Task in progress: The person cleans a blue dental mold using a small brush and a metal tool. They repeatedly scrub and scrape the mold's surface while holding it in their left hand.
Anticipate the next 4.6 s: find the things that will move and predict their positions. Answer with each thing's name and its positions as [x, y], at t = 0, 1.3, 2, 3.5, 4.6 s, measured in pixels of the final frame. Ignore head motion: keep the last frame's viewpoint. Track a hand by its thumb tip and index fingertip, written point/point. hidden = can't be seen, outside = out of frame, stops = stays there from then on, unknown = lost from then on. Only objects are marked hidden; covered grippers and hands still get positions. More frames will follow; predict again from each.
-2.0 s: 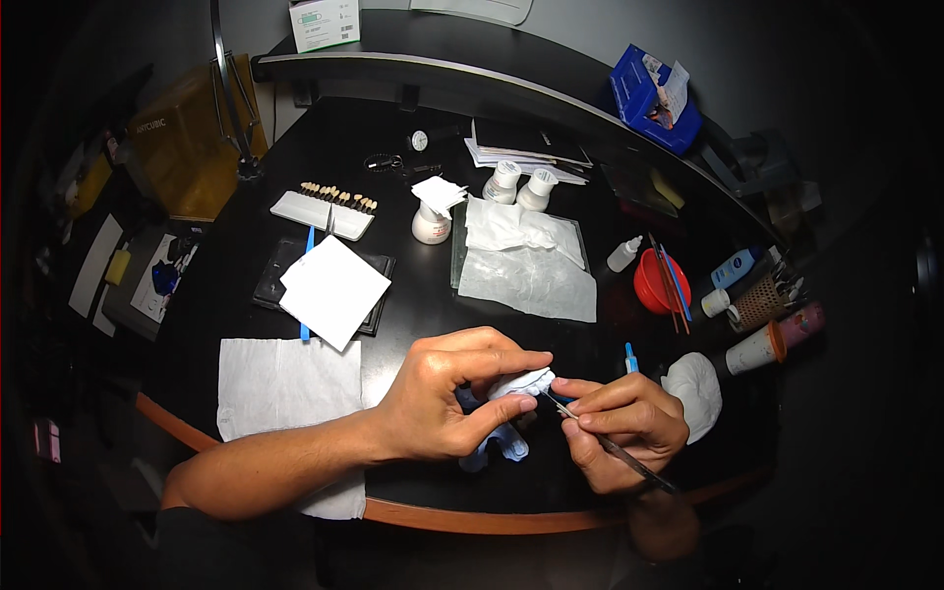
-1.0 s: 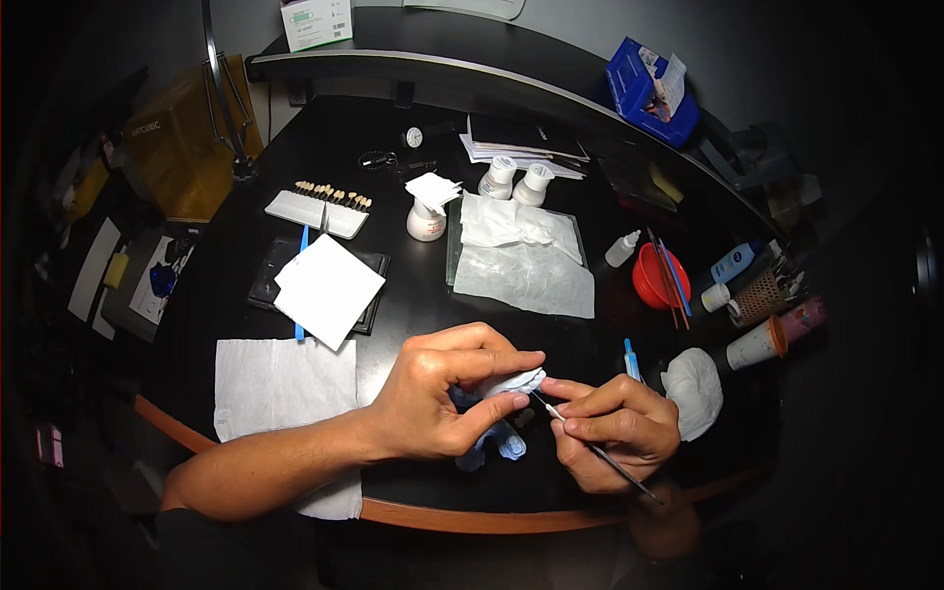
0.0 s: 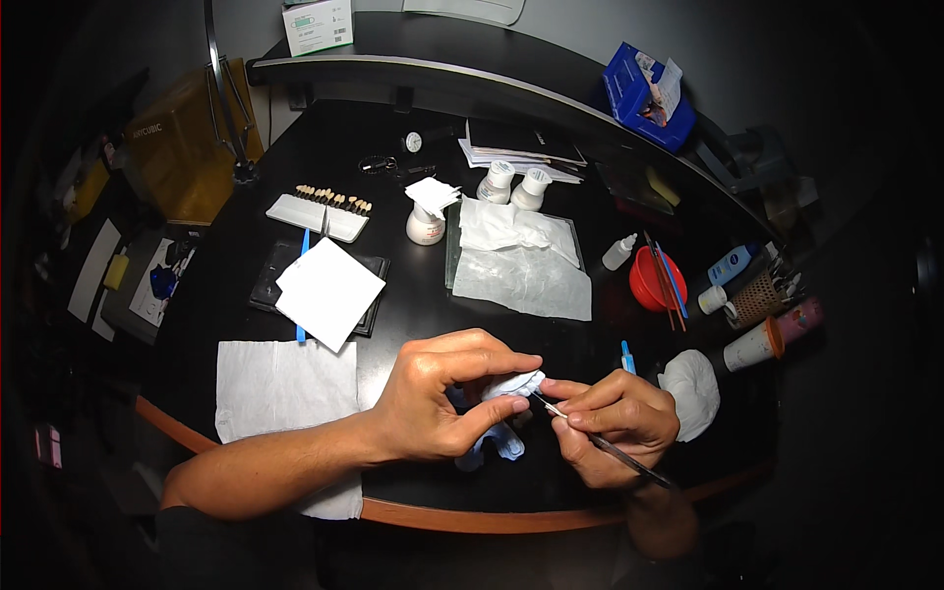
metal scalpel: [600, 441] [590, 455] [576, 460] [583, 455] [586, 449]
left hand: [522, 405]/[537, 363] [530, 429]/[500, 381] [529, 429]/[487, 390] [529, 426]/[491, 381] [529, 422]/[501, 373]
right hand: [557, 419]/[567, 418] [544, 425]/[558, 426] [534, 427]/[546, 430] [535, 427]/[550, 430] [542, 420]/[555, 422]

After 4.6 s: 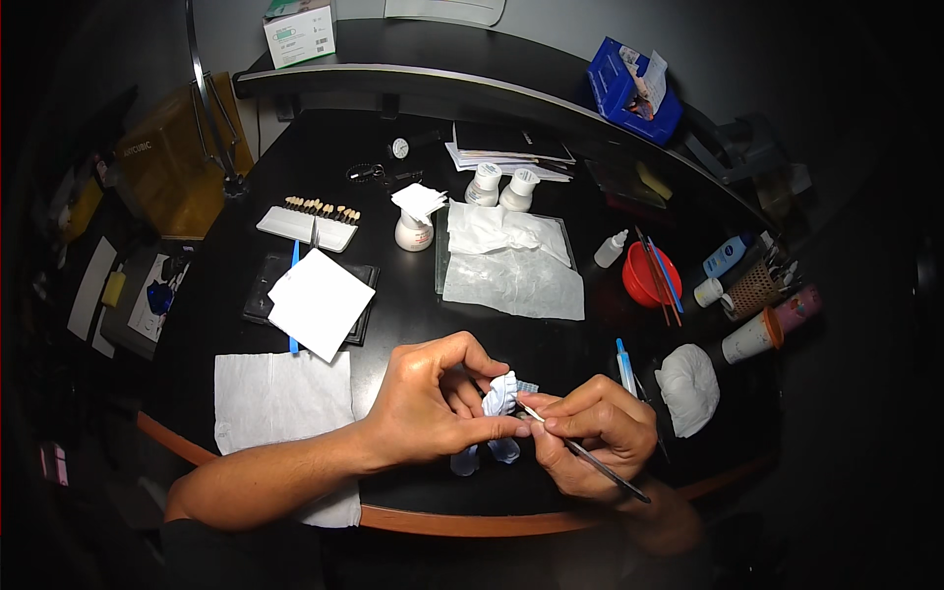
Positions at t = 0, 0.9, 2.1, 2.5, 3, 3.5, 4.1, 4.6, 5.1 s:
metal scalpel: [581, 451] [603, 433] [598, 434] [599, 440] [601, 438] [598, 438] [595, 444] stops
left hand: [523, 426]/[494, 378] [511, 419]/[519, 370] [502, 415]/[515, 381] [500, 413]/[515, 380] [509, 414]/[517, 377] stops
right hand: [536, 423]/[548, 426] [552, 416]/[567, 415] [550, 421]/[563, 419] [551, 423]/[565, 423] [549, 420]/[566, 416] [548, 420]/[564, 419] [547, 423]/[561, 423] stops

